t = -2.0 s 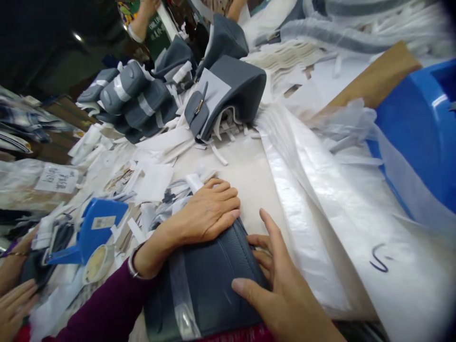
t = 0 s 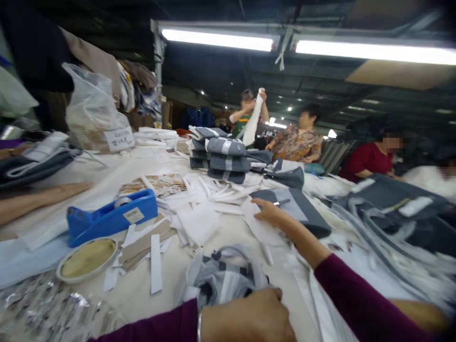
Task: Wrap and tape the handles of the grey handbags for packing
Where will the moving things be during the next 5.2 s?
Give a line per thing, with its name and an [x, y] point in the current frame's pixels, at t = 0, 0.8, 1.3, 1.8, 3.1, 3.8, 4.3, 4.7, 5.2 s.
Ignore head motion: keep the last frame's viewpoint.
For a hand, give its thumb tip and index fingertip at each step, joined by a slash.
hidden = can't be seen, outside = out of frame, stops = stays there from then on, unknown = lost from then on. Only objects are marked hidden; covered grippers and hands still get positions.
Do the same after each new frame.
white foam sheet: [260, 223] outside outside outside outside outside hidden hidden hidden
right hand: [252, 209]/[253, 200] outside/[305, 326] outside/[291, 311] outside outside outside outside outside outside

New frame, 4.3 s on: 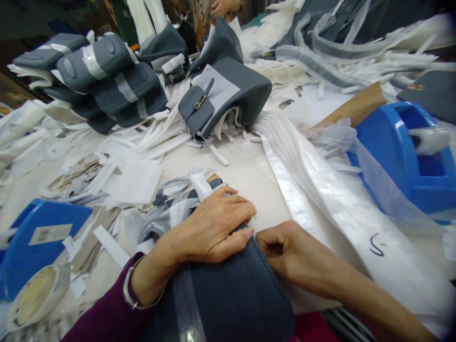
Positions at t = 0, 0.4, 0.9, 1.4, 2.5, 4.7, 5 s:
grey handbag with tape band: [217, 285] [217, 286] [211, 291] [195, 301] outside [177, 216] [173, 293]
white foam sheet: hidden hidden hidden hidden hidden [75, 95] outside
left hand: [252, 233]/[258, 225] [252, 233]/[255, 232] [258, 226]/[251, 226] [254, 233]/[246, 233] outside/[126, 306] [76, 105]/[84, 105] outside
right hand: [264, 259]/[271, 272] [262, 248]/[251, 241] [265, 263]/[274, 283] [216, 255]/[248, 199] [95, 311]/[113, 289] [138, 274]/[148, 270] [128, 282]/[153, 276]

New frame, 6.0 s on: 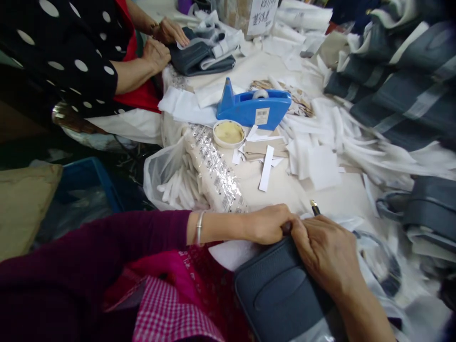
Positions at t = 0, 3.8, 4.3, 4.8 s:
grey handbag with tape band: [296, 290] hidden outside outside

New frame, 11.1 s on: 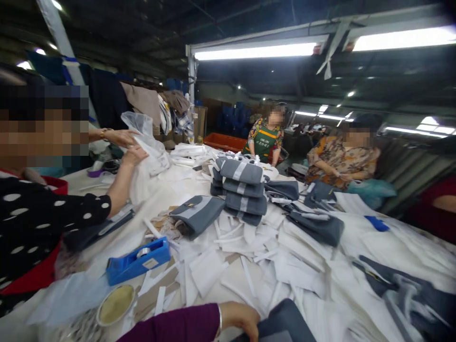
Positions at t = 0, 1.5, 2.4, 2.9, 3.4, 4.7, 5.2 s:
grey handbag with gold clasp: [285, 325] outside outside outside outside outside outside
left hand: outside/[252, 335] outside outside outside outside unknown

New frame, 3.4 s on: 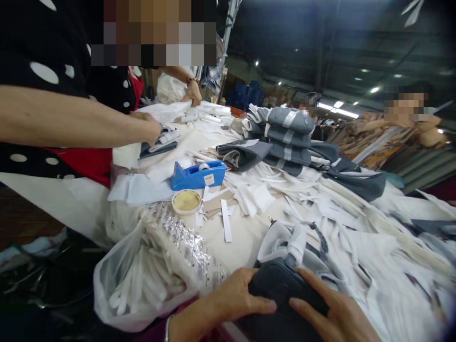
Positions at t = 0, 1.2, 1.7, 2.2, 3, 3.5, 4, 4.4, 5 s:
grey handbag with gold clasp: [292, 290] outside [314, 319] [321, 331] [340, 327] [297, 259] [301, 317] [311, 338] [303, 328]
right hand: [292, 299]/[290, 272] outside outside outside unknown

